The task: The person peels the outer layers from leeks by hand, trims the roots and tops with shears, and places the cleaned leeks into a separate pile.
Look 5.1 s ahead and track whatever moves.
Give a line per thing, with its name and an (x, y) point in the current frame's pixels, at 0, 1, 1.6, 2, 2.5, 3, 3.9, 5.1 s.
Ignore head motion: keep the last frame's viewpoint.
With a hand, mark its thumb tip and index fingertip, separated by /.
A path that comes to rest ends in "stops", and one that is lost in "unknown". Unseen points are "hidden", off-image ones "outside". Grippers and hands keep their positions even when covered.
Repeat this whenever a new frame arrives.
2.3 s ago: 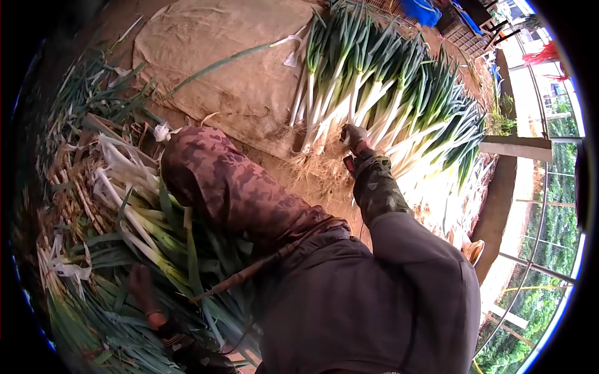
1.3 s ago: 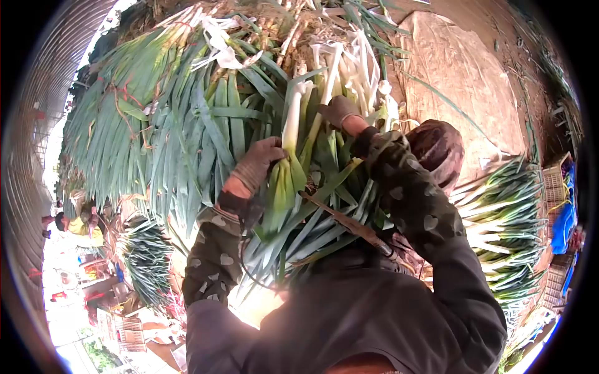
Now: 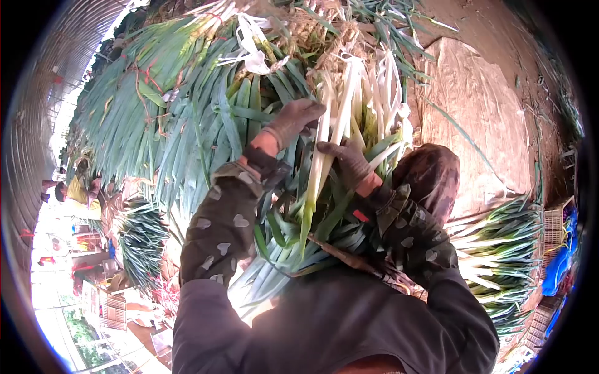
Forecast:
pair of leeks: (323, 164) (317, 172) (325, 168) (327, 170) (325, 173) (332, 166) (329, 165) (328, 149)
left hand: (324, 107)/(321, 114) (329, 110)/(329, 100) (345, 105)/(339, 79) (333, 96)/(338, 89) (327, 92)/(328, 75) (334, 109)/(333, 99) (319, 63)/(322, 51) (351, 49)/(354, 46)
right hand: (321, 145)/(318, 141) (334, 130)/(331, 133) (326, 146)/(328, 132) (330, 136)/(331, 128) (329, 136)/(330, 129) (333, 132)/(331, 132) (327, 125)/(324, 130) (311, 168)/(313, 177)

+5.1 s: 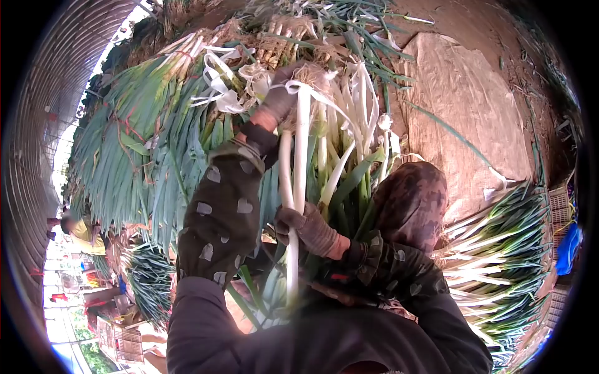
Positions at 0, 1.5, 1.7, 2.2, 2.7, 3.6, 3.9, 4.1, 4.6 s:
pair of leeks: (294, 192) (295, 210) (291, 212) (271, 220) (264, 248) (468, 316) hidden hidden hidden
leek with bushy roots: hidden hidden hidden hidden hidden (323, 159) (319, 154) (312, 168) (329, 162)
left hand: (308, 78)/(312, 73) (292, 202)/(289, 188) (295, 233)/(296, 219) (270, 194)/(278, 181) (272, 242)/(280, 220) (332, 172)/(316, 159) (330, 165)/(315, 156) (320, 177)/(308, 167) (318, 155)/(306, 157)
right hand: (279, 214)/(283, 222) (289, 194)/(283, 202) (287, 190)/(283, 198) (268, 189)/(298, 188) (302, 138)/(257, 127) (452, 299)/(452, 301) (499, 245)/(499, 246) (486, 160)/(483, 147) (323, 109)/(325, 118)

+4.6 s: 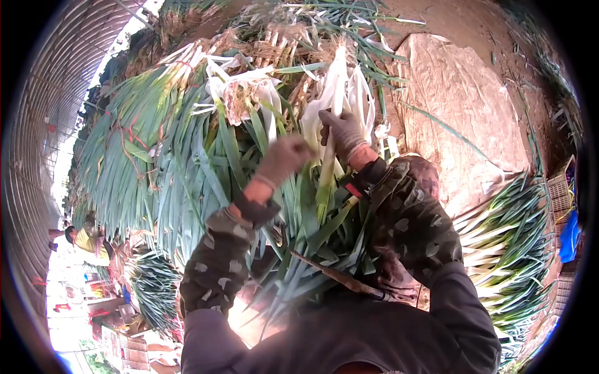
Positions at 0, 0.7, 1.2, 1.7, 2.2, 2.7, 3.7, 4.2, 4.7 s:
leek with bushy roots: (328, 161) (343, 145) (349, 148) (358, 139) (367, 143) (364, 151) (357, 146) (349, 143) (346, 149)
clump of leek peels and leaves: (245, 95) (245, 95) (251, 100) (270, 108) (277, 98) (225, 38) hidden hidden hidden
leek outer leaf with white sheath: (310, 140) (219, 123) hidden hidden hidden hidden hidden hidden hidden
left hand: (318, 154)/(307, 157) (166, 34)/(165, 41) (292, 126)/(246, 105) (306, 128)/(276, 108) (288, 109)/(277, 111) (214, 69)/(219, 61) (369, 157)/(367, 160) (332, 45)/(342, 36) (263, 29)/(268, 29)
right hand: (321, 111)/(323, 120) (325, 122)/(326, 126) (337, 102)/(337, 105) (347, 99)/(347, 107) (357, 101)/(357, 106) (360, 93)/(363, 99) (363, 86)/(353, 91) (354, 84)/(331, 107) (340, 94)/(324, 122)

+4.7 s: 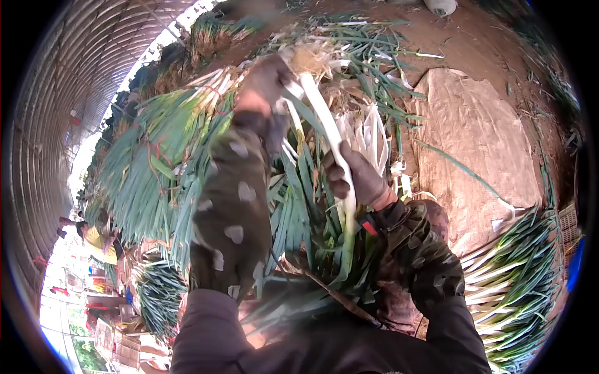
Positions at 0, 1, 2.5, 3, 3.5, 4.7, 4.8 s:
leek with bushy roots: (349, 192) (340, 193) hidden (496, 327) hidden hidden hidden
long slender leek: hidden hidden (310, 238) (346, 213) (333, 212) (328, 199) (329, 201)
left hand: (284, 73)/(288, 73) (218, 76)/(211, 67) (299, 131)/(283, 97) (337, 221)/(330, 218) (332, 223)/(328, 216) (308, 117)/(310, 118) (305, 116)/(307, 119)
right hand: (347, 141)/(332, 166) (325, 149)/(322, 172) (455, 23)/(449, 8) (477, 334)/(478, 335) (493, 236)/(496, 227) (314, 171)/(312, 167) (316, 153)/(315, 153)

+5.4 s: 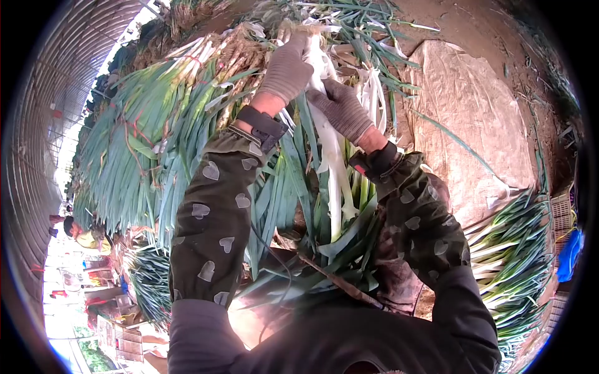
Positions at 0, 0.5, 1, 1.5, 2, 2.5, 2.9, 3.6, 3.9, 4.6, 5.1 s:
long slender leek: (333, 168) (335, 168) (335, 169) (350, 161) (349, 161) (349, 159) (347, 164) (363, 152) (367, 160) stops
left hand: (307, 59)/(307, 42) (250, 14)/(257, 10) (302, 71)/(310, 63) (217, 33)/(203, 25) (339, 131)/(338, 137) (351, 147)/(347, 135) (359, 149)/(362, 151) (370, 164)/(365, 147) (364, 183)/(364, 179) (366, 178)/(360, 171) (357, 165)/(356, 166)
right hand: (310, 95)/(319, 99) (308, 95)/(309, 100) (302, 100)/(302, 107) (334, 83)/(333, 82) (339, 68)/(335, 69) (341, 67)/(332, 66) (350, 81)/(328, 73) (385, 39)/(367, 40) (422, 34)/(390, 33) (424, 35)/(408, 41) (420, 35)/(406, 43)

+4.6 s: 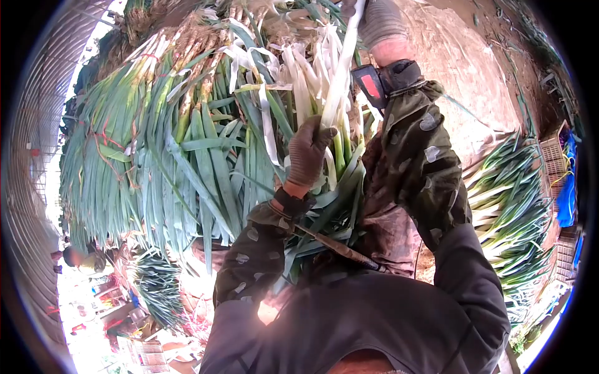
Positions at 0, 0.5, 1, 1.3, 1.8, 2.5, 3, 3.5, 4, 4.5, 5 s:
long slender leek: (329, 114) (333, 116) (331, 100) (329, 102) (301, 98) (302, 103) (315, 106) (228, 114) outside (482, 289) hidden
strip of leek skin: hidden hidden hidden hidden hidden (315, 144) (281, 149) (239, 96) stops
left hand: (333, 130)/(327, 125) (321, 118)/(321, 120) (321, 109)/(318, 112) (327, 134)/(322, 128) (290, 122)/(298, 123) (294, 119)/(295, 123) (247, 136)/(243, 132) (256, 97)/(248, 100) (227, 81)/(218, 66) (289, 128)/(248, 109) (274, 113)/(258, 99)
right hand: outside outside outside outside outside/(292, 14) outside/(291, 13) outside (167, 44)/(151, 9) unknown

